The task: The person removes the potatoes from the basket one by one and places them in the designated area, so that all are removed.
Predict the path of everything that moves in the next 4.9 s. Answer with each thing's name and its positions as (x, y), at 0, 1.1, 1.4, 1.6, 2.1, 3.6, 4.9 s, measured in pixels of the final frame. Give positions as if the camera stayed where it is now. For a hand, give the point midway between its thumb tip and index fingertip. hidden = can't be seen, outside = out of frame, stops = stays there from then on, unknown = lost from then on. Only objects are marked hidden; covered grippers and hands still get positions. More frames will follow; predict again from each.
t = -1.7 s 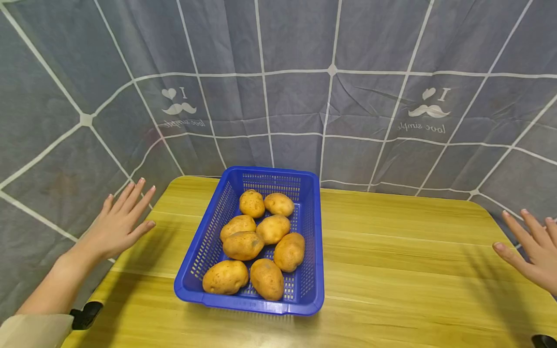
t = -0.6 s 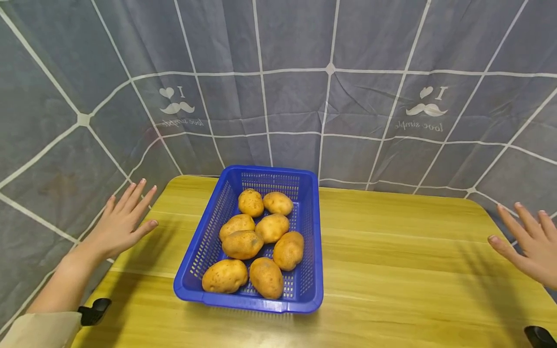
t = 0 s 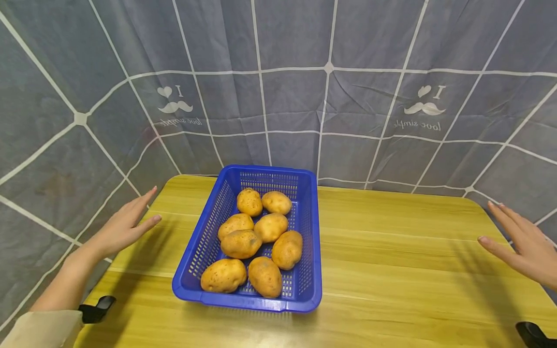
left hand: (155, 203) (182, 201) (188, 197) (192, 195) (198, 191) (212, 184) (214, 184)
right hand: (484, 218) (408, 214) (391, 204) (377, 199) (345, 194) (257, 207) (235, 240)

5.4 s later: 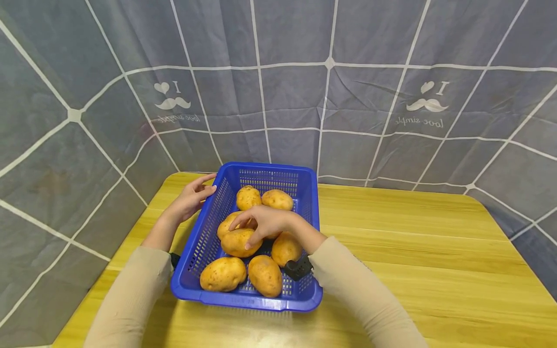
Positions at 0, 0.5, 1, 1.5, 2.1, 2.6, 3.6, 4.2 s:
yellow potato: (241, 243) (240, 236) (244, 229) (250, 223) (263, 213) (274, 207) (303, 202) (320, 200)
right hand: (234, 240) (235, 231) (240, 221) (246, 215) (261, 201) (275, 195) (305, 191) (322, 190)

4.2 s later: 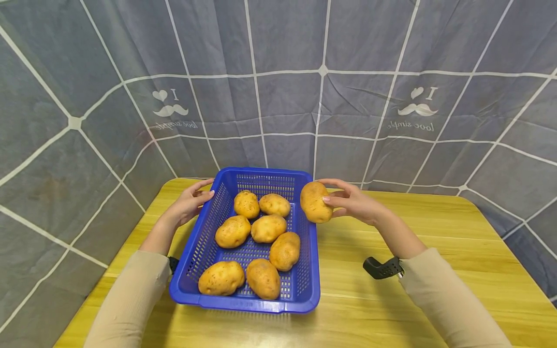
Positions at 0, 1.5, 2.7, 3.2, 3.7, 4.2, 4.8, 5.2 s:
yellow potato: (317, 202) (340, 213) (340, 205) (338, 200) stops
right hand: (318, 193) (345, 203) (345, 196) (345, 192) (345, 190) (349, 191) (357, 189) (355, 192)

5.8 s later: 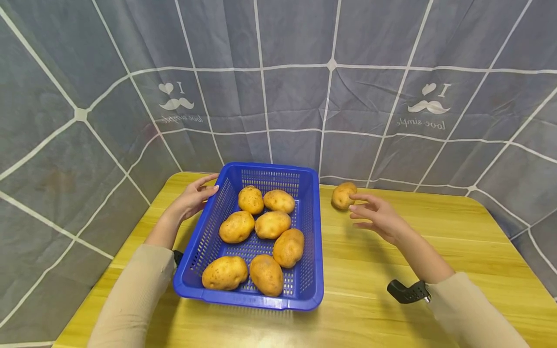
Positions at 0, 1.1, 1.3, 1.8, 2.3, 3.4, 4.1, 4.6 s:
right hand: (348, 202) (299, 219) (288, 222) (260, 229) (246, 245) (252, 271) (255, 275) (253, 270)

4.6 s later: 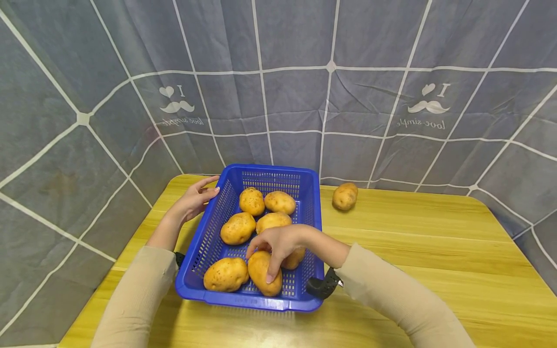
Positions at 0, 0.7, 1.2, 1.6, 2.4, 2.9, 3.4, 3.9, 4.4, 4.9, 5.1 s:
yellow potato: (265, 274) (265, 259) (268, 251) (276, 245) (295, 231) (308, 226) (323, 221) (337, 219) (352, 218) (362, 219) (365, 219)
right hand: (254, 272) (257, 252) (263, 243) (271, 237) (295, 223) (308, 219) (324, 215) (339, 214) (354, 213) (365, 213) (369, 212)

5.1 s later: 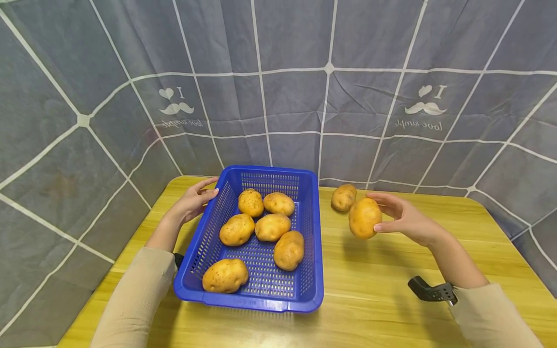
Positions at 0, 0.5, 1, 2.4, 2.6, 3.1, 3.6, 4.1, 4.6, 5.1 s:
yellow potato: (365, 218) (369, 217) (370, 218) (372, 206) (372, 204) (373, 203) (371, 199) stops
right hand: (368, 212) (372, 212) (372, 213) (375, 200) (375, 200) (377, 200) (374, 199) (375, 197) (376, 197) (385, 197)

